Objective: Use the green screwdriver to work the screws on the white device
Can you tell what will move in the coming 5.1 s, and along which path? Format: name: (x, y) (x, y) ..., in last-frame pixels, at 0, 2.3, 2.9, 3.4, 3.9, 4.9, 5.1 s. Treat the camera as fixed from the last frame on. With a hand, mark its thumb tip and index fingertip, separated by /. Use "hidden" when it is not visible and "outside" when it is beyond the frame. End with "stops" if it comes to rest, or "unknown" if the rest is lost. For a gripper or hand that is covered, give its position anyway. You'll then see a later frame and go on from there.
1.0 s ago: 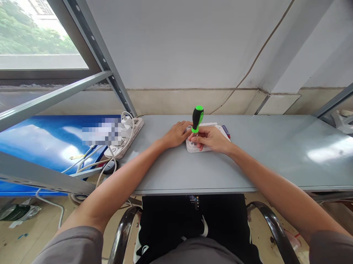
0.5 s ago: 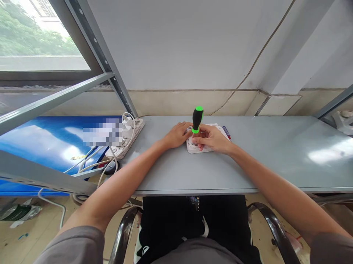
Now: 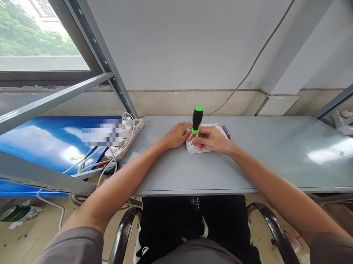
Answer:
green and black screwdriver: (196, 124) (194, 124) (198, 123) (210, 111) (240, 96) (225, 117) (228, 111)
right hand: (190, 141)/(190, 141) (190, 140)/(190, 141) (190, 140)/(193, 139) (198, 127)/(200, 129) (227, 106)/(226, 117) (217, 125)/(216, 137) (218, 123)/(212, 131)

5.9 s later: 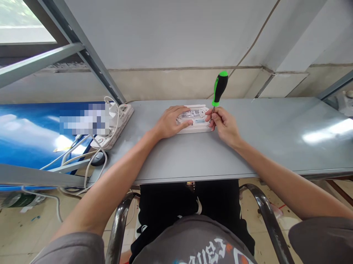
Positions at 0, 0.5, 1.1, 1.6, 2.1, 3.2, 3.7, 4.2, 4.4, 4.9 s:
left hand: (193, 121)/(192, 111) (193, 121)/(192, 111) (192, 120)/(191, 112) (192, 122)/(190, 107) (194, 127)/(189, 99) (185, 117)/(175, 86) (186, 111)/(184, 100) (189, 112)/(187, 104) (190, 114)/(188, 106) (191, 114)/(190, 109)

